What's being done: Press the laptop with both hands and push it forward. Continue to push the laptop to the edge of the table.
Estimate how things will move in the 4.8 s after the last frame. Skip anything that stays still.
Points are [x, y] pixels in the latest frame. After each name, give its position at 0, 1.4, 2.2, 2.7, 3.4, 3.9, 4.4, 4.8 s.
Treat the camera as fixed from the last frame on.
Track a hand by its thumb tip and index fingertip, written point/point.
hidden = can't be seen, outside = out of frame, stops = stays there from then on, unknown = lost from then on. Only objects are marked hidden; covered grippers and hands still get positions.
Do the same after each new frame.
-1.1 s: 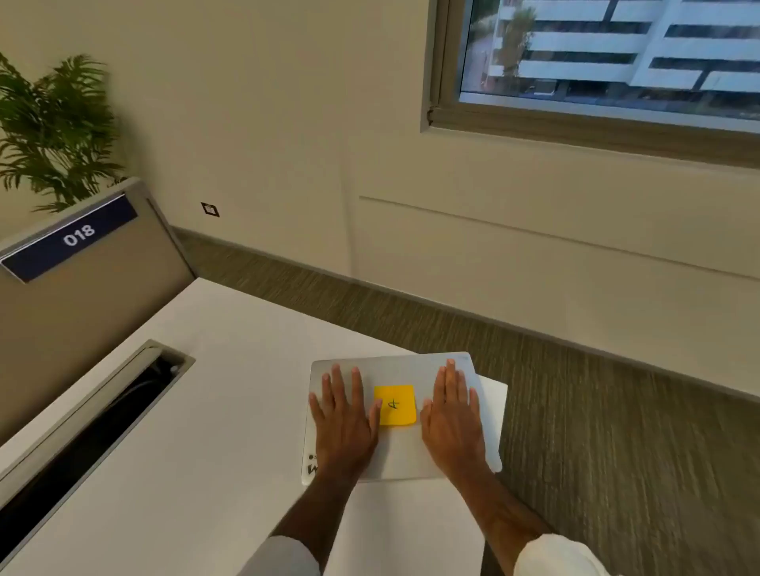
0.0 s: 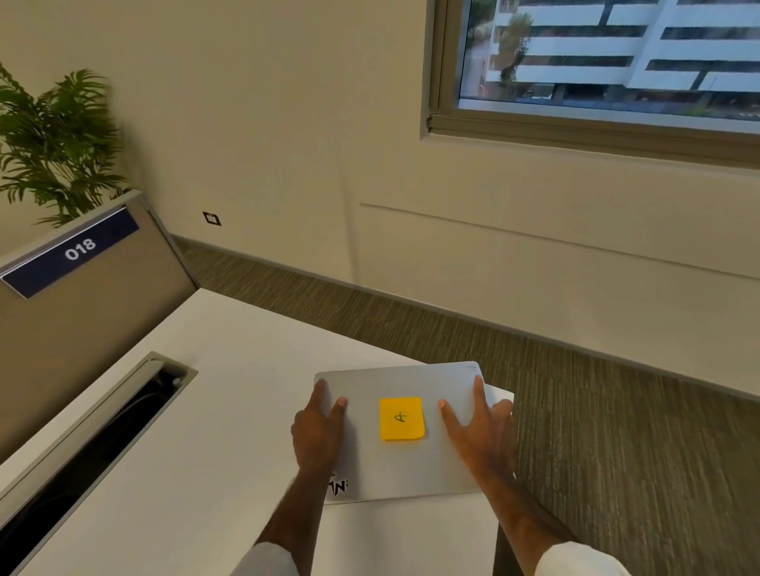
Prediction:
silver laptop with yellow sticky note: [403, 430] [303, 477] outside outside outside outside outside outside
left hand: [341, 398]/[319, 383] [218, 456]/[196, 428] outside outside outside outside outside outside
right hand: [443, 402]/[481, 379] [349, 438]/[391, 395] [208, 529]/[267, 453] outside/[149, 526] outside outside outside outside

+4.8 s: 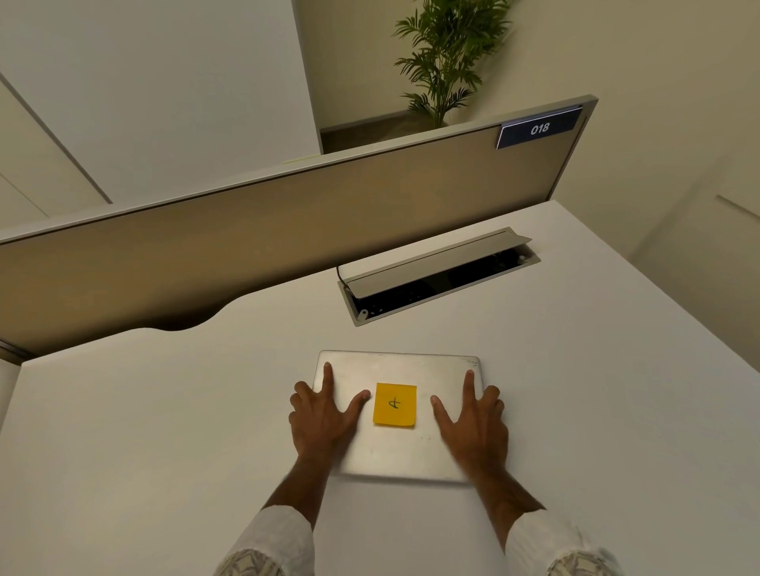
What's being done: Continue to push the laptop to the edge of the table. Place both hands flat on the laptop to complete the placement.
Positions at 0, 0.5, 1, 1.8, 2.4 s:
silver laptop with yellow sticky note: [399, 413] [399, 414] [384, 410] [343, 435] [346, 438]
left hand: [363, 391]/[322, 366] [368, 392]/[323, 358] [348, 392]/[302, 361] [306, 441]/[245, 413] [307, 443]/[250, 415]
right hand: [436, 397]/[474, 376] [438, 399]/[475, 375] [423, 388]/[459, 359] [377, 401]/[404, 360] [377, 408]/[405, 371]

